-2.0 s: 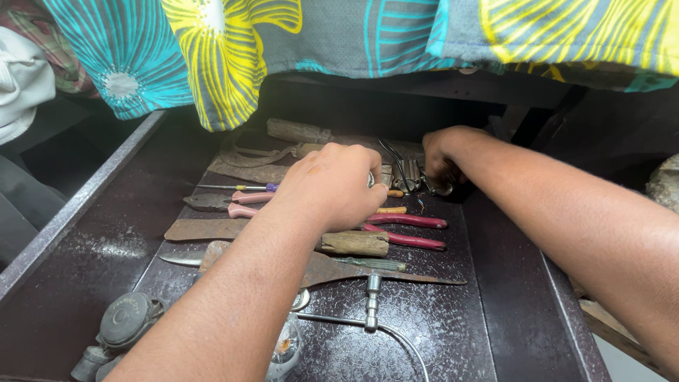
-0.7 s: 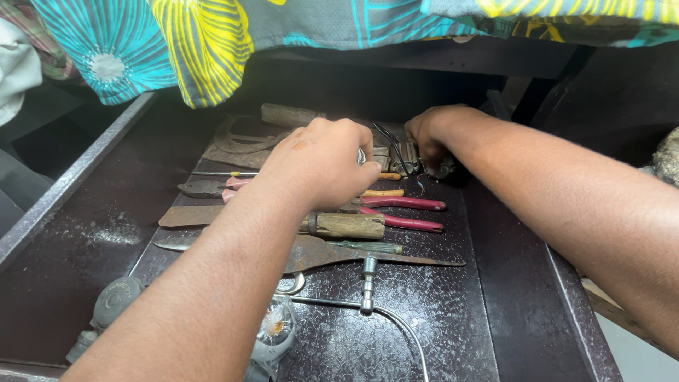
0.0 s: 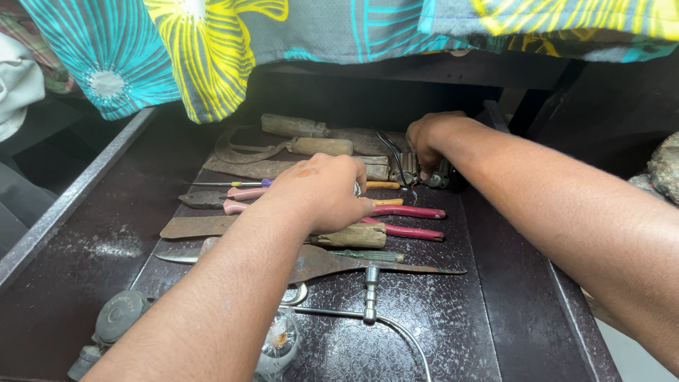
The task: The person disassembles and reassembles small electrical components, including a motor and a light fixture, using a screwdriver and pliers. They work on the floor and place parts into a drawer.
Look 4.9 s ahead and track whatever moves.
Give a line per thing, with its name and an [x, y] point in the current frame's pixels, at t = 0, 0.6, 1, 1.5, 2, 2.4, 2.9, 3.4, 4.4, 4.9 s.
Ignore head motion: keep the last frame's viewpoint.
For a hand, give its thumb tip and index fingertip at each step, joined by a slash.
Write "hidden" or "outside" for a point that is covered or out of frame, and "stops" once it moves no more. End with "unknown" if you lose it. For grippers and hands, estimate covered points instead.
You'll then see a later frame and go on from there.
dark folded cloth: [358, 189] [356, 186] [362, 187] [349, 186] [332, 236] [186, 316] hidden hidden outside outside
left hand: [367, 210]/[357, 188] [365, 208]/[359, 185] [373, 213]/[355, 182] [333, 192]/[351, 169] [309, 243]/[333, 209] [142, 345]/[162, 277] unknown
right hand: [425, 182]/[423, 159] [429, 183]/[418, 156] [427, 177]/[417, 157] [414, 181]/[399, 152] [407, 176]/[391, 146] [391, 181]/[392, 145] [264, 242]/[304, 191] outside outside outside

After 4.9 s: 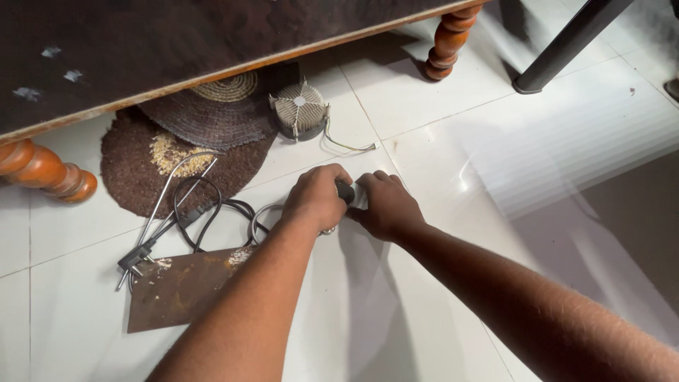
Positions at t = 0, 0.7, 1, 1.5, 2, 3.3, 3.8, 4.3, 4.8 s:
dark folded cloth: [344, 192] [368, 185] [378, 180] [376, 170] [389, 168] [395, 166] [419, 182] [402, 164] [394, 163]
small pale green box-shaped adapter: [360, 196] [400, 177] [399, 173] [407, 158] [424, 165] [442, 167] [451, 177] [434, 169] [431, 172]
left hand: [334, 205]/[342, 180] [386, 168]/[372, 166] [404, 139]/[404, 157] [376, 110]/[402, 152] [417, 110]/[400, 153] [440, 117]/[416, 163] [461, 139]/[441, 166] [418, 109]/[406, 158] [421, 124]/[409, 156]
right hand: [350, 217]/[362, 191] [376, 195]/[394, 170] [388, 191]/[397, 154] [399, 184]/[418, 141] [402, 188]/[429, 155] [418, 188]/[440, 137] [424, 188]/[454, 150] [411, 194]/[446, 156] [411, 186]/[436, 145]

